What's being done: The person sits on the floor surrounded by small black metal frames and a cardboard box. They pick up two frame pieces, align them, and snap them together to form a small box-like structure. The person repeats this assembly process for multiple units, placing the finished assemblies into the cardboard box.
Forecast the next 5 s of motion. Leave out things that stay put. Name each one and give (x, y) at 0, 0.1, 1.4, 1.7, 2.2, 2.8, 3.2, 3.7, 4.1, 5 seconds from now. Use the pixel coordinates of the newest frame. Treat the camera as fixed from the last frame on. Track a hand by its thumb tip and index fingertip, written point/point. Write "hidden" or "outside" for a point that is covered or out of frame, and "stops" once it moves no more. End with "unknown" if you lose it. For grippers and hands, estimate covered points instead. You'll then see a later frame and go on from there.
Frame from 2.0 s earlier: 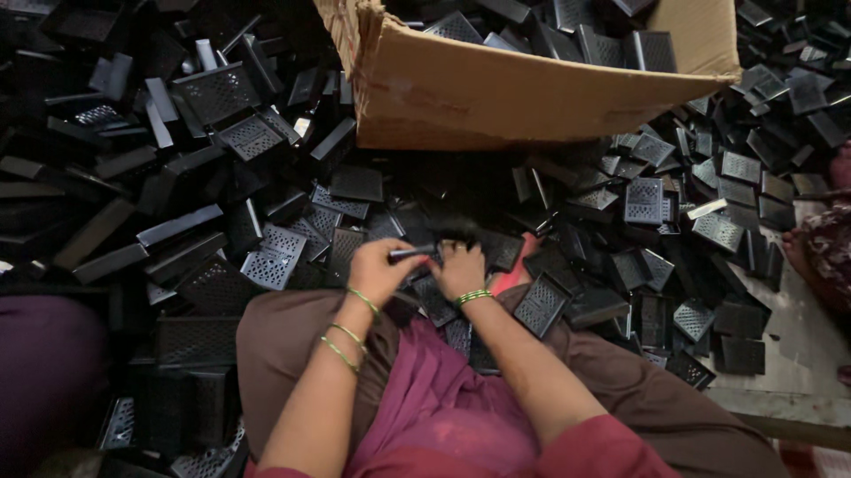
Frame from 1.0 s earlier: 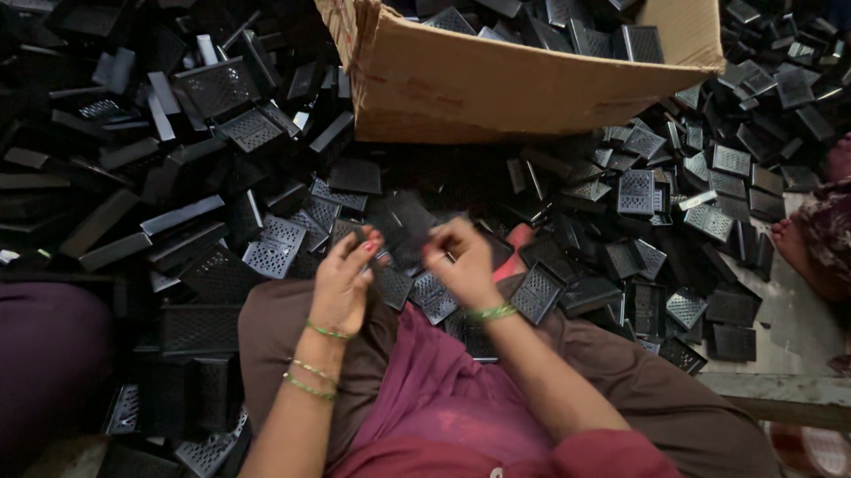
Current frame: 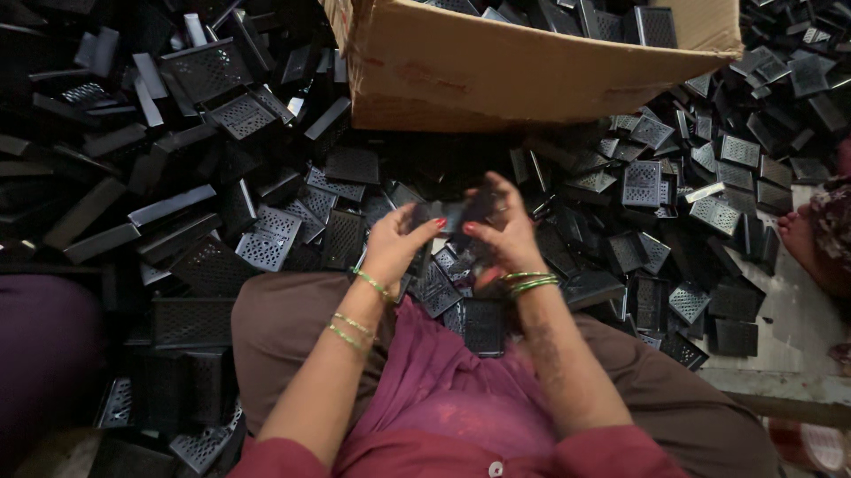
black perforated frame piece: (424, 218) (410, 209) (407, 233) (412, 232) (397, 238) (393, 253) (410, 251) (423, 263) (413, 271) (409, 272)
black perforated frame piece: (480, 210) (492, 205) (416, 229) (421, 227) (402, 237) (397, 253) (415, 251) (426, 263) (416, 271) (413, 272)
left hand: (433, 227)/(421, 204) (428, 225)/(398, 200) (397, 235)/(399, 217) (399, 235)/(401, 215) (381, 235)/(401, 224) (374, 230)/(392, 227) (415, 239)/(405, 232) (397, 234)/(403, 235) (383, 235)/(392, 243) (412, 238)/(393, 237)
right hand: (460, 236)/(484, 183) (473, 231)/(503, 185) (411, 250)/(424, 210) (414, 242)/(417, 201) (400, 251)/(402, 221) (401, 254)/(394, 237) (433, 237)/(428, 233) (442, 228)/(436, 235) (431, 235)/(431, 253) (421, 244)/(399, 240)

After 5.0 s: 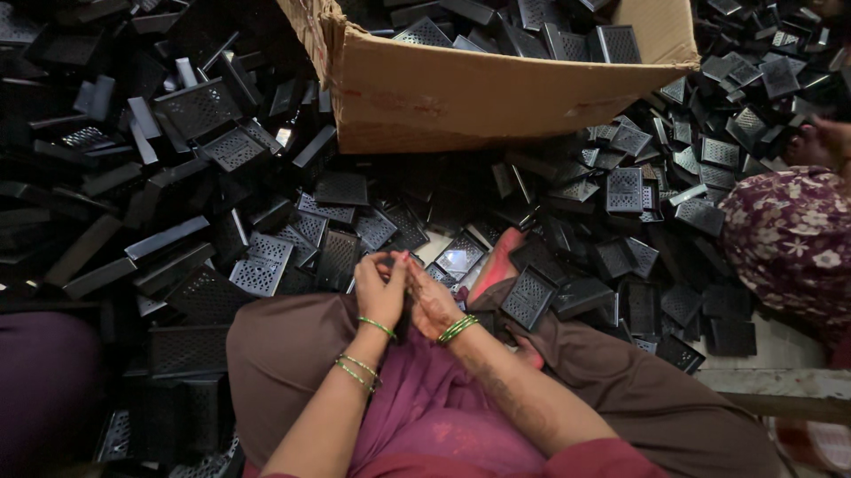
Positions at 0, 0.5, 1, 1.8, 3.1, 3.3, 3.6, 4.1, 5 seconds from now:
black perforated frame piece: (400, 289) (381, 282) (406, 269) (408, 272) hidden hidden hidden hidden hidden
black perforated frame piece: (404, 289) (385, 282) (414, 272) (416, 277) hidden hidden hidden hidden hidden
black perforated frame piece: hidden hidden hidden hidden (406, 265) (399, 261) (395, 261) (383, 244) (391, 254)
black perforated frame piece: (460, 256) (460, 256) (460, 256) (460, 256) (460, 256) (460, 256) (460, 256) (450, 221) (404, 260)
left hand: (401, 256)/(383, 256) (353, 238)/(371, 249) (400, 263)/(395, 241) (396, 266)/(391, 242) (422, 283)/(399, 256) (405, 288)/(401, 263) (409, 254)/(398, 254) (365, 228)/(384, 220) (358, 227)/(392, 230)
right hand: (410, 262)/(389, 258) (385, 297)/(384, 272) (421, 262)/(405, 237) (415, 269)/(403, 238) unknown

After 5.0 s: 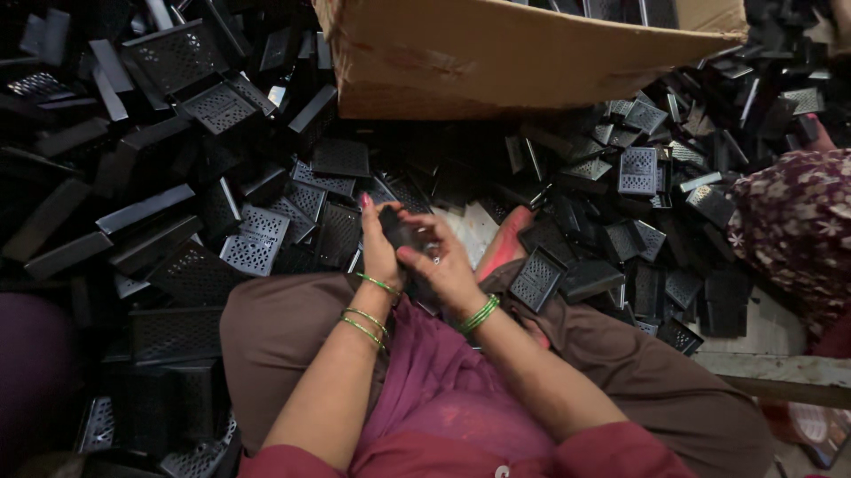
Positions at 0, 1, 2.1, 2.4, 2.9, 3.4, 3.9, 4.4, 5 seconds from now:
black perforated frame piece: (396, 232) (420, 234) hidden hidden hidden hidden hidden hidden hidden
black perforated frame piece: hidden hidden (406, 254) (414, 241) (418, 230) (419, 228) (415, 232) (419, 234) (419, 221)
black perforated frame piece: (432, 287) (432, 287) (432, 287) (421, 278) (461, 196) (465, 221) (433, 225) (432, 229) (427, 222)
left hand: (361, 202)/(397, 206) (395, 202)/(405, 212) (409, 271)/(393, 238) (401, 207)/(400, 201) (390, 210)/(419, 210) (406, 215)/(422, 203) (417, 225)/(413, 196) (420, 226)/(415, 198) (427, 232)/(410, 198)
right hand: (402, 254)/(408, 221) (433, 217)/(422, 204) (592, 55)/(596, 63) (431, 277)/(440, 255) (465, 212)/(482, 190) (478, 196)/(456, 185) (445, 211)/(433, 183) (440, 211)/(434, 182) (435, 220)/(433, 189)

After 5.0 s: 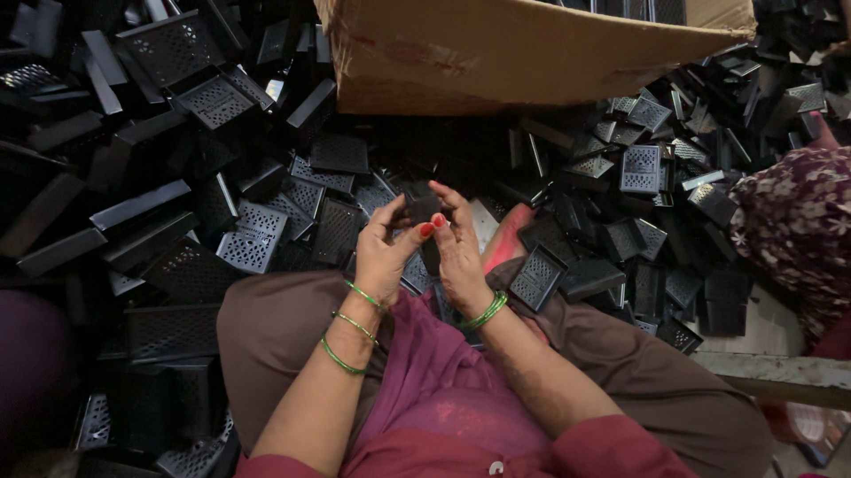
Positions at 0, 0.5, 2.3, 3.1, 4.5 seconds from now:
black perforated frame piece: (336, 231) (336, 231) (336, 231) (350, 218) (370, 244)
black perforated frame piece: hidden hidden (427, 264) (428, 259) (442, 243)
black perforated open tray: (482, 319) (482, 319) (482, 319) (482, 319) (562, 336)
left hand: (428, 230)/(410, 195) (431, 232)/(411, 196) (381, 255)/(377, 252) (340, 202)/(326, 200) (451, 307)/(437, 276)
right hand: (436, 218)/(434, 186) (439, 224)/(435, 188) outside (441, 263)/(445, 246) (570, 327)/(589, 304)

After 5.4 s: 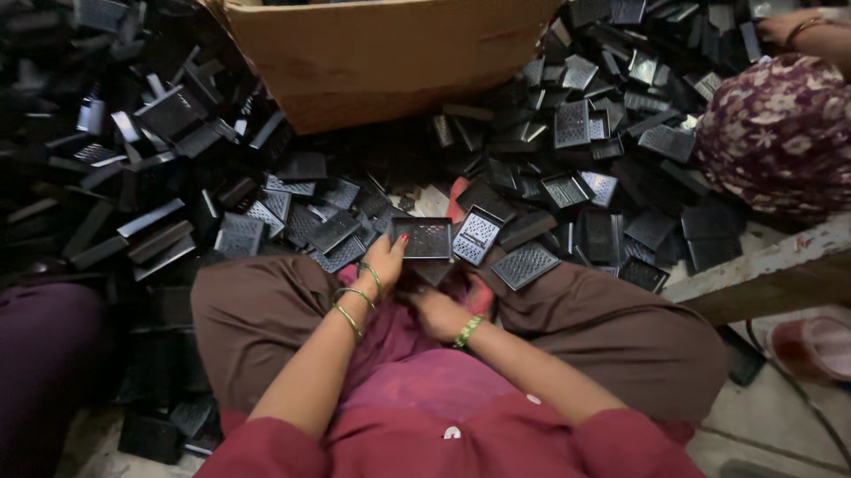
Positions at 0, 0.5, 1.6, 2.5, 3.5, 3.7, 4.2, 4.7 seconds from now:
small perforated tray piece: (431, 268) (421, 215) hidden (347, 205) (307, 183) (304, 185) (333, 172) hidden
black perforated open tray: (423, 239) (393, 186) (245, 182) (294, 194) (244, 175) (241, 173) (287, 143) (275, 161)
black perforated frame piece: (524, 266) (524, 266) (524, 266) (524, 266) (459, 210) (478, 200) hidden hidden
left hand: (408, 228)/(400, 230) (373, 183)/(385, 184) (156, 52)/(216, 61) (259, 173)/(273, 192) (232, 181)/(259, 189) (238, 187)/(264, 192) (274, 148)/(289, 146) (285, 167)/(302, 170)
right hand: (411, 314)/(392, 296) (406, 301)/(405, 298) (431, 315)/(449, 313) (480, 348)/(490, 336) (437, 222)/(432, 226) (446, 167)/(455, 177) (442, 273)/(442, 276) (398, 324)/(395, 310)

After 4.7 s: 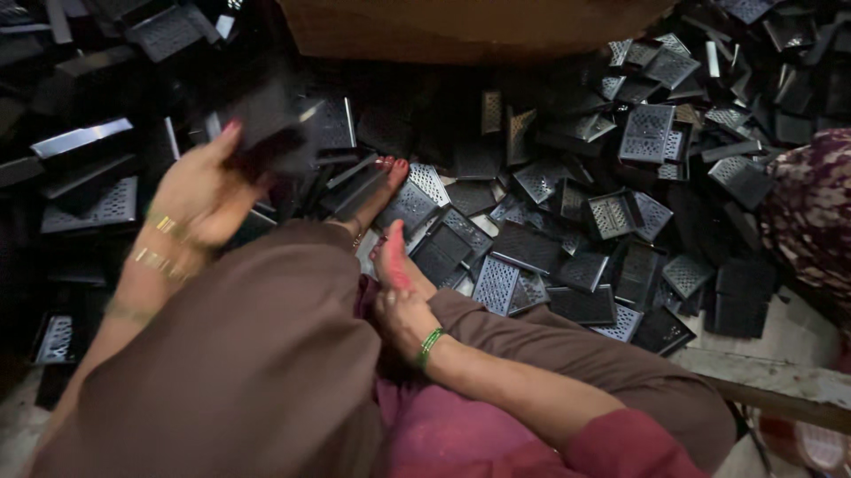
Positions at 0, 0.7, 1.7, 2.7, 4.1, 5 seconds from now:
black perforated open tray: (270, 126) outside (207, 93) (391, 94) (395, 109) (485, 183)
left hand: (283, 132)/(307, 139) outside/(1, 141) (179, 113)/(222, 110) (356, 77)/(372, 79) (367, 104)/(379, 108) (477, 144)/(482, 137)
right hand: (385, 319)/(384, 302) (487, 215)/(478, 192) (384, 384)/(386, 381) (430, 332)/(405, 322) (363, 283)/(369, 277) (521, 160)/(468, 160)

